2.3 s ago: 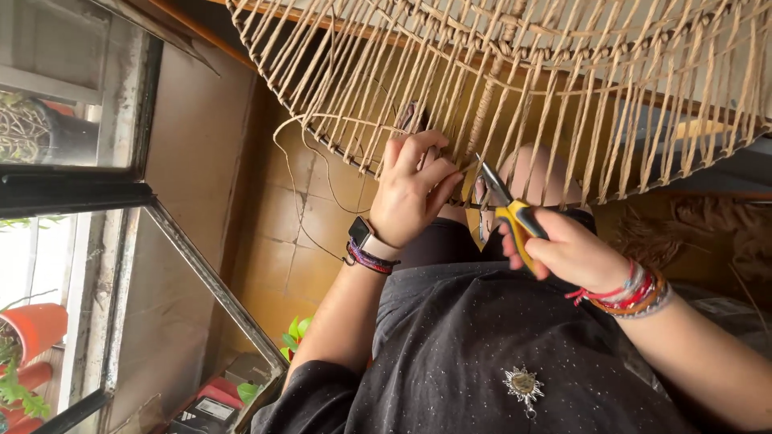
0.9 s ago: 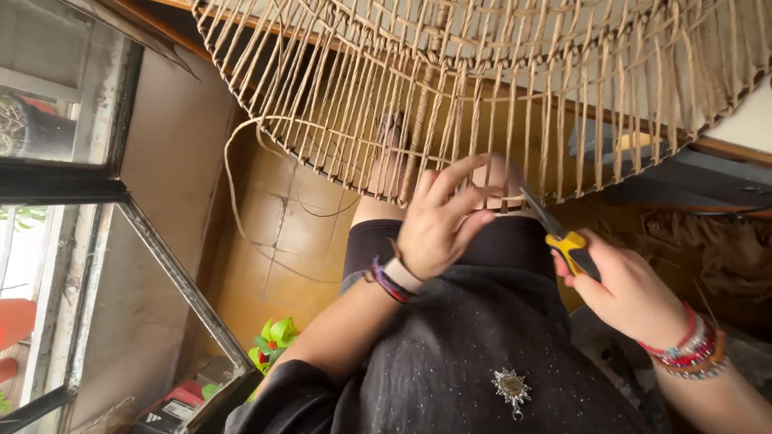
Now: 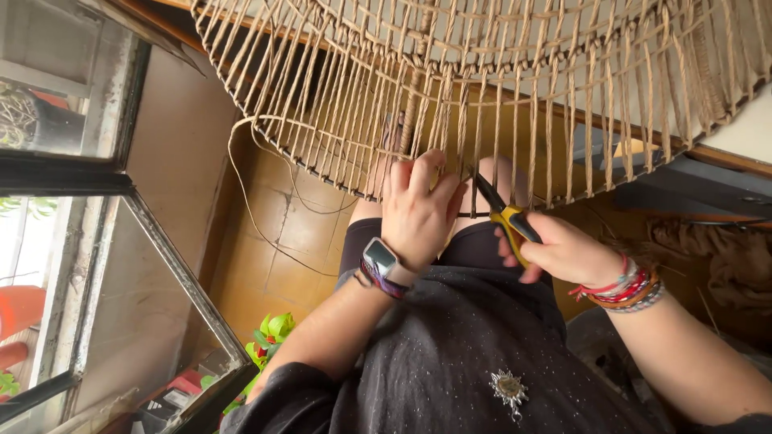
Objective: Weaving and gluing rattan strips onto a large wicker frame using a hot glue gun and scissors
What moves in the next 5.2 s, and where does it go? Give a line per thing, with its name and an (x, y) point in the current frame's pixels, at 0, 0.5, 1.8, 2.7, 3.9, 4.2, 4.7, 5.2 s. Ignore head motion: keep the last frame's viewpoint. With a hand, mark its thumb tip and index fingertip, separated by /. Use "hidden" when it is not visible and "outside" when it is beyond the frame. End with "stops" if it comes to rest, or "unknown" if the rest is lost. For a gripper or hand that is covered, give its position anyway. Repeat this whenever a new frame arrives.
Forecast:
yellow and black needle-nose pliers: (505, 217) (637, 242) (389, 204) (386, 212) stops
long thin rattan strip: (344, 140) (350, 140) (487, 156) (429, 155) (434, 154) (450, 157) (428, 152) (480, 160)
left hand: (461, 190)/(452, 183) (470, 226)/(469, 194) (403, 214)/(398, 202) (402, 219)/(401, 200) (401, 215)/(400, 197) (401, 217)/(399, 199) (400, 222)/(394, 207) (398, 218)/(396, 200)
right hand: (528, 248)/(502, 225) (628, 273)/(632, 248) (622, 185)/(628, 192) (493, 173)/(500, 168) (495, 162)/(511, 182) (525, 178)/(541, 180) (501, 166)/(509, 164) (586, 180)/(587, 176)

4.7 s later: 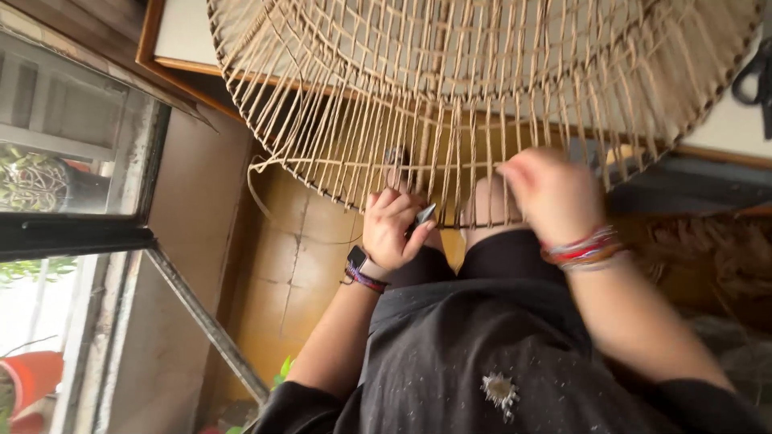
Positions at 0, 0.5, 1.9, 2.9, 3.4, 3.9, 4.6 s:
long thin rattan strip: (452, 166) (499, 168) (488, 162) (504, 157) (518, 159) (472, 165) (497, 159)
right hand: (520, 170)/(527, 168) (598, 173)/(598, 169) (569, 164)/(578, 162) (598, 154)/(593, 157) (643, 155)/(642, 161) (545, 164)/(558, 166) (602, 159)/(604, 161)

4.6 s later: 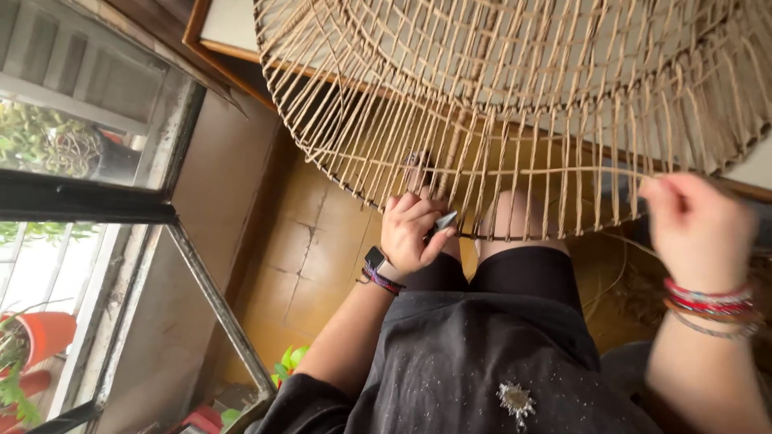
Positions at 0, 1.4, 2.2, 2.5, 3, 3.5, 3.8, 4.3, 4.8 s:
yellow and black needle-nose pliers: (438, 225) (435, 227) (393, 213) (347, 150) (347, 141) (418, 188) (421, 181) (422, 201) (473, 214)
long thin rattan strip: (525, 171) (518, 175) (493, 165) (494, 163) (508, 163) (519, 162) (521, 160) (522, 157) (524, 153)
left hand: (453, 231)/(442, 223) (450, 230)/(441, 222) (409, 217)/(415, 229) (313, 117)/(349, 119) (313, 108)/(344, 133) (383, 155)/(415, 179) (387, 148)/(421, 170) (392, 168)/(436, 146) (461, 181)/(486, 201)
right hand: (636, 183)/(637, 185) (598, 196)/(600, 190) (556, 168)/(601, 192) (557, 170)/(607, 187) (574, 169)/(611, 191) (573, 165)/(618, 185) (579, 164)/(621, 185) (581, 153)/(621, 182) (571, 152)/(608, 185)

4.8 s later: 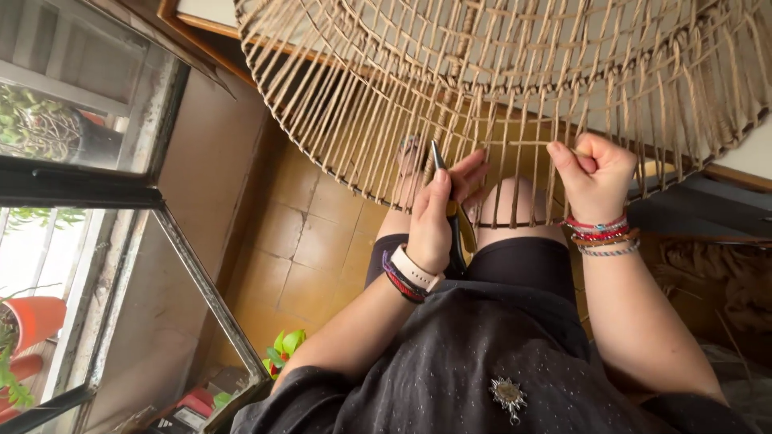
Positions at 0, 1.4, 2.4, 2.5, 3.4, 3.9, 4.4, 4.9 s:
yellow and black needle-nose pliers: (451, 205) (396, 217) (266, 138) (291, 173) (386, 231) (327, 239) (334, 214) (367, 207)
long thin rattan strip: (507, 142) (502, 145) (449, 167) (449, 164) (491, 242) (484, 220) (462, 230) (451, 198)
large round wicker frame: (495, 72) (498, 72) (492, 65) (494, 63) (503, 58) stops
left hand: (440, 171)/(465, 191) (384, 188)/(419, 183) (233, 111)/(278, 106) (267, 127)/(300, 128) (387, 236)/(387, 251) (355, 243)/(342, 239) (353, 226)/(341, 222) (381, 214)/(368, 209)
right hand: (554, 141)/(590, 176) (559, 144)/(597, 175) (482, 204)/(489, 199) (492, 197)/(497, 189) (586, 255)/(580, 252) (597, 238)/(598, 237) (547, 225)/(544, 225) (528, 217)/(530, 216)

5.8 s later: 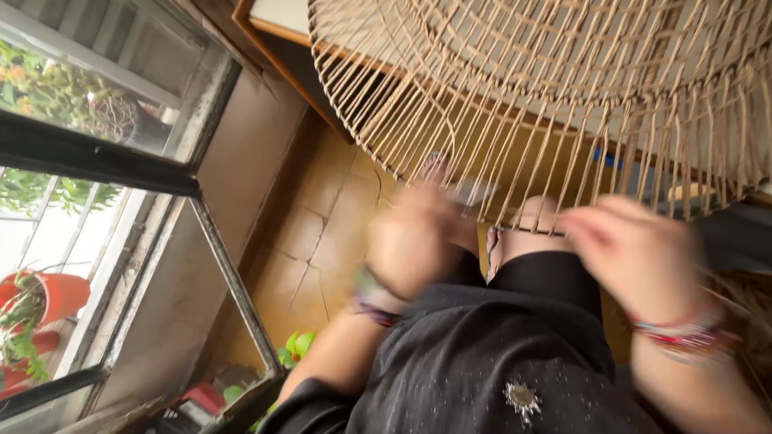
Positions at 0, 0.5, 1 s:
yellow and black needle-nose pliers: (461, 203) (521, 245) (487, 210)
long thin rattan strip: (519, 213) (535, 248) (538, 214)
left hand: (448, 224)/(444, 210) (506, 244)/(497, 224) (471, 223)/(465, 222)
right hand: (580, 225)/(577, 221) (550, 229)/(549, 228) (576, 221)/(580, 220)

